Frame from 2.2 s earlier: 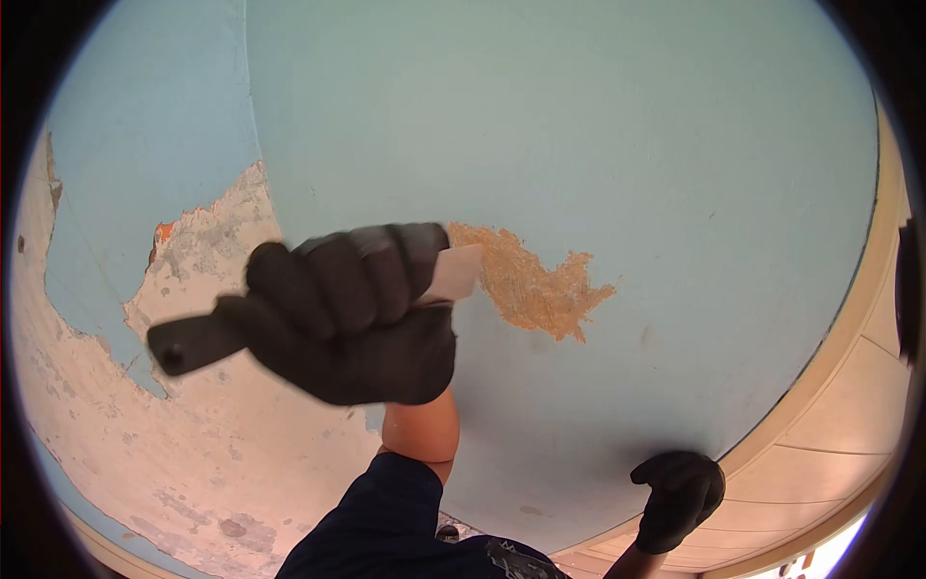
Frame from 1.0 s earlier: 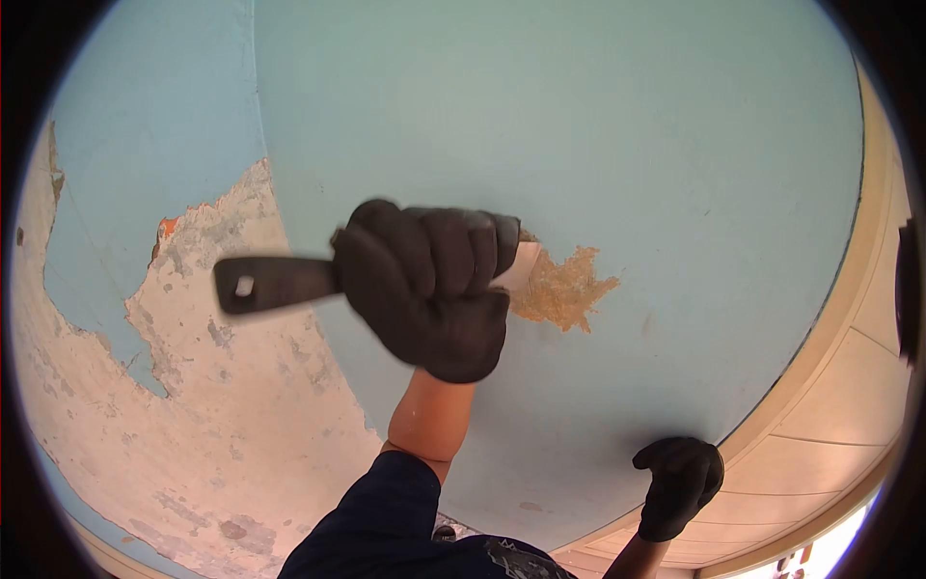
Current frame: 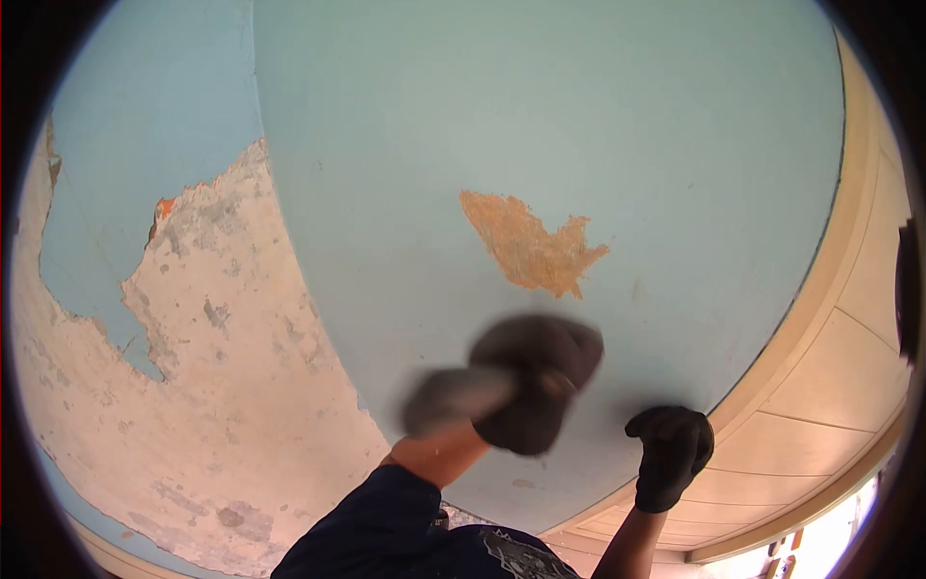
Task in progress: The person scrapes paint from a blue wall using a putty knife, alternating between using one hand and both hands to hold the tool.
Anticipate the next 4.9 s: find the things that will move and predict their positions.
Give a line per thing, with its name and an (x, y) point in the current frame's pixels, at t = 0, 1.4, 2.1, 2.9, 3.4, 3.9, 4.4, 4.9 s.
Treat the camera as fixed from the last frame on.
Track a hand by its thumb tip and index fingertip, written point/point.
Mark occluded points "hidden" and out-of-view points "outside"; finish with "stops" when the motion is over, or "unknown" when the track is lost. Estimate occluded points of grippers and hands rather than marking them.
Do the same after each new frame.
putty knife with black handle: (485, 391) (508, 519) (673, 403) (607, 313) (606, 327) (604, 334) (607, 335) (624, 331)
left hand: (558, 384)/(557, 394) (498, 542)/(503, 531) (483, 423)/(435, 357) (491, 426)/(432, 355) (488, 427)/(431, 357) (485, 429)/(429, 360) stops
right hand: (682, 417)/(665, 432) (532, 542)/(530, 548) (804, 465)/(759, 459) (677, 333)/(667, 353) (655, 338)/(659, 354) (666, 342)/(658, 356) (668, 331)/(659, 348) (689, 328)/(680, 344)

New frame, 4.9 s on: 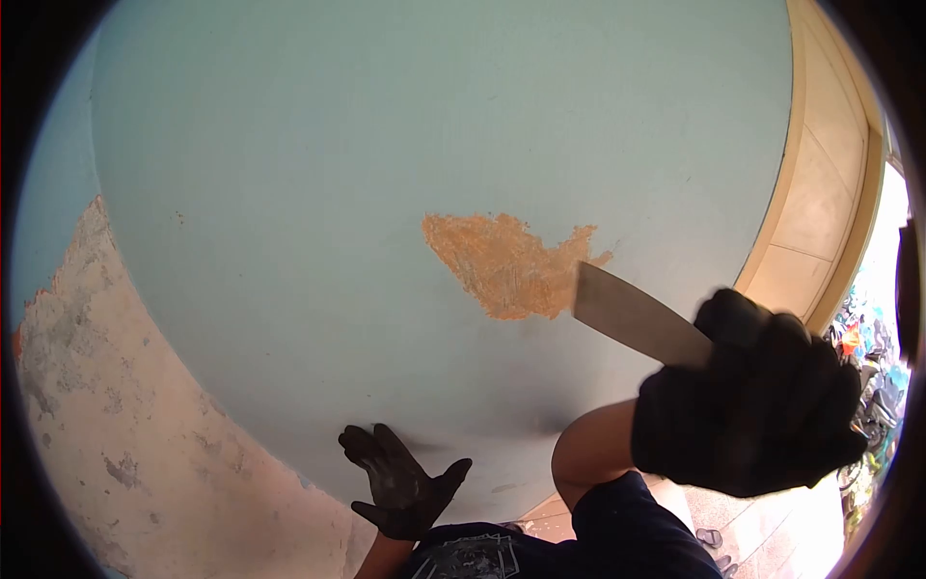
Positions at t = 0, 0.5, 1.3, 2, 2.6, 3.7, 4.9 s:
putty knife with black handle: (690, 347) (689, 358) (667, 357) (686, 337) (660, 316) (665, 327) (628, 329)
right hand: (762, 331)/(752, 345) (751, 339)/(740, 353) (744, 328)/(733, 345) (743, 328)/(736, 345) (740, 336)/(735, 351) (734, 339)/(733, 355) (682, 348)/(687, 335)

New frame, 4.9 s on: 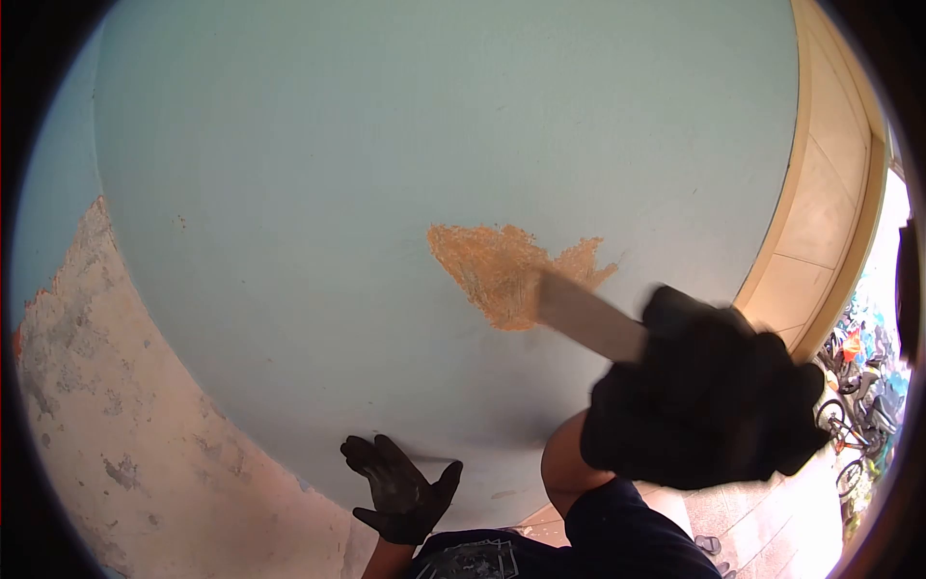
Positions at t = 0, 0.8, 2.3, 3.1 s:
putty knife with black handle: (632, 342) (684, 364) (662, 361) (675, 361)
right hand: (686, 362)/(691, 349) (721, 369)/(720, 379) (717, 374)/(708, 395) (700, 359)/(697, 348)

